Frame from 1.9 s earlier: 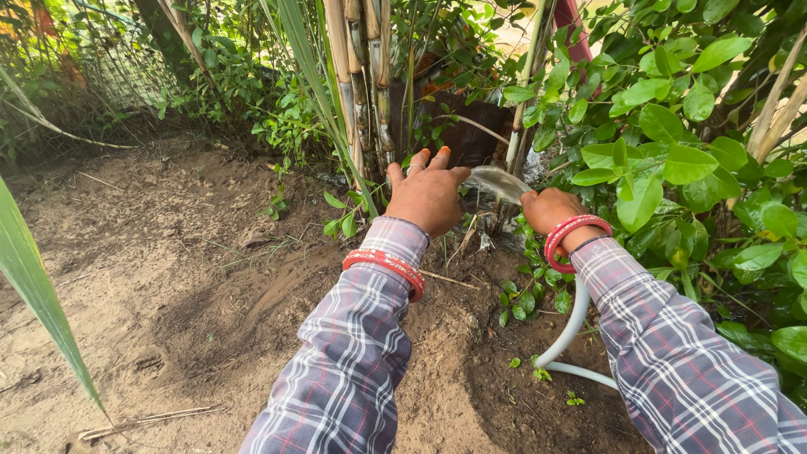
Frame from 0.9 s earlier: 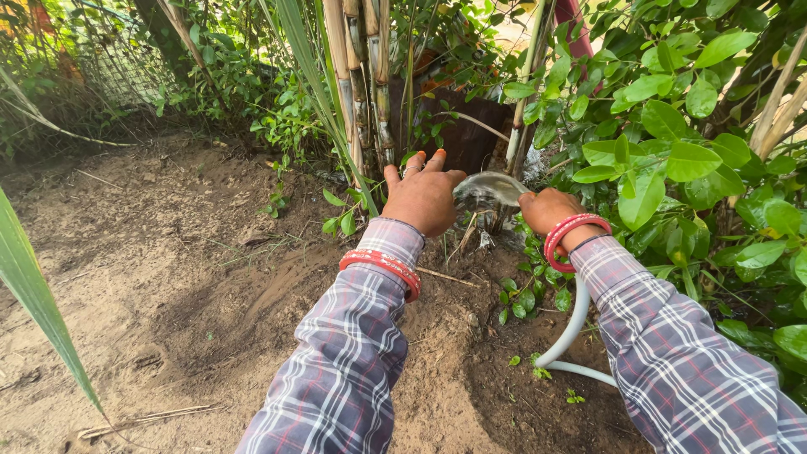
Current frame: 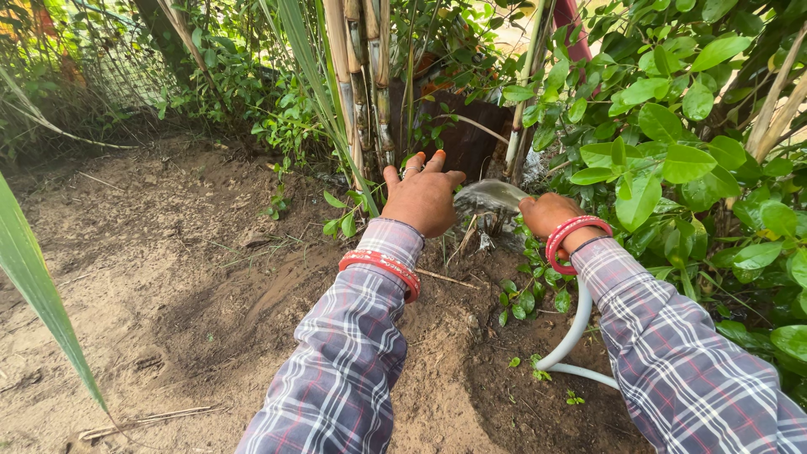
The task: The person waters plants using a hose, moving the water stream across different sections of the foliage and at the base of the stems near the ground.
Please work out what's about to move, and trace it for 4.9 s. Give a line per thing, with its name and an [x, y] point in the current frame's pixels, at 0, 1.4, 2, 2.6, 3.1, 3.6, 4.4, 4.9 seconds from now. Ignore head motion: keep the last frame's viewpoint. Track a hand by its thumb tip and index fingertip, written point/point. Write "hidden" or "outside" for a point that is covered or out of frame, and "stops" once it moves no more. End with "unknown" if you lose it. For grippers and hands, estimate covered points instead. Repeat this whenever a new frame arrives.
left hand: [443, 215]/[462, 176] [407, 208]/[430, 178] [407, 202]/[428, 175] [409, 202]/[433, 174] [417, 205]/[439, 174] stops
right hand: [526, 197]/[543, 228] [525, 199]/[533, 224] [530, 197]/[537, 223] [527, 197]/[535, 220] [524, 197]/[531, 227] [522, 195]/[531, 218] stops

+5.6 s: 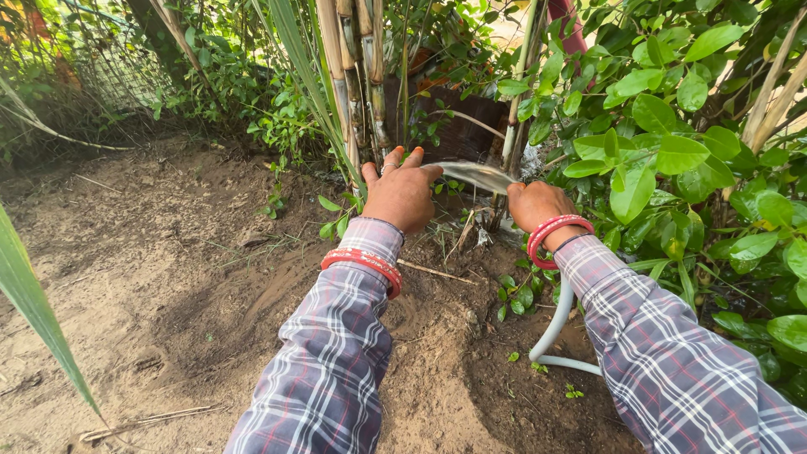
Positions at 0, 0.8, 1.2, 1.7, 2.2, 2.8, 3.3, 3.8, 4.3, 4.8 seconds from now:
right hand: [519, 184]/[529, 208] [522, 181]/[530, 204] [524, 182]/[532, 203] [526, 183]/[535, 203] [530, 197]/[538, 211] [528, 194]/[540, 223] [530, 193]/[542, 216] [523, 192]/[536, 211] stops

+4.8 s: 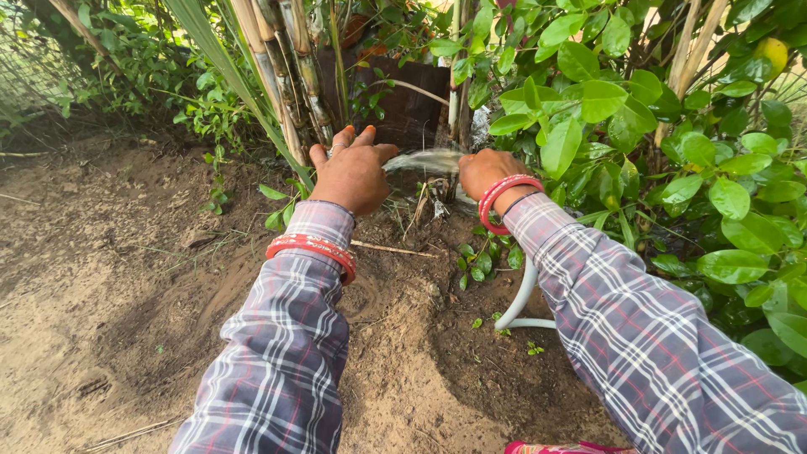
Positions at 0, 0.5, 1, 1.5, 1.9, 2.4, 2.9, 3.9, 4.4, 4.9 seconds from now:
light grey garden hose: [526, 290] [525, 288] [531, 295] [546, 304] [555, 306] [493, 268] [457, 273] [374, 310] [371, 347] [388, 351]
left hand: [373, 182]/[394, 151] [373, 182]/[395, 150] [373, 180]/[395, 151] [384, 192]/[397, 153] [380, 185]/[400, 151] [413, 184]/[405, 162] [425, 177]/[436, 176] [294, 142]/[321, 176] [278, 153]/[280, 177] [262, 147]/[263, 169]
right hand: [467, 156]/[481, 178] [467, 154]/[482, 171] [485, 176]/[493, 183] [511, 183]/[518, 195] [527, 198]/[530, 195] [454, 139]/[462, 179] [408, 145]/[420, 162] [355, 176]/[352, 151] [346, 175]/[341, 155] [351, 178]/[317, 133]

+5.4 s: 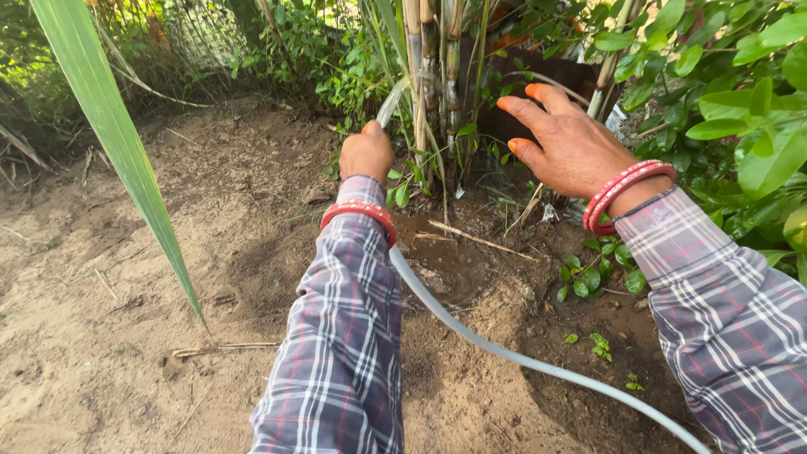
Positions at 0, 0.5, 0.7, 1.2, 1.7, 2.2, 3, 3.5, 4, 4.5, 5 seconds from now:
light grey garden hose: [485, 344] [480, 346] [476, 346] [474, 355] [469, 349] [458, 340] [468, 349] [466, 356] stops
left hand: [368, 121]/[372, 148] [361, 138]/[365, 162] [351, 144]/[357, 167] [347, 158]/[349, 179] [356, 149]/[358, 172] [360, 144]/[364, 167] [355, 149]/[358, 170] [343, 163]/[347, 180] [336, 162]/[342, 181] stops
right hand: [512, 144]/[506, 98] [513, 143]/[502, 91] [515, 140]/[505, 88] [516, 139]/[503, 84] [473, 139]/[456, 87] [459, 139]/[441, 92] [463, 125]/[443, 77] [469, 127]/[448, 83] stops

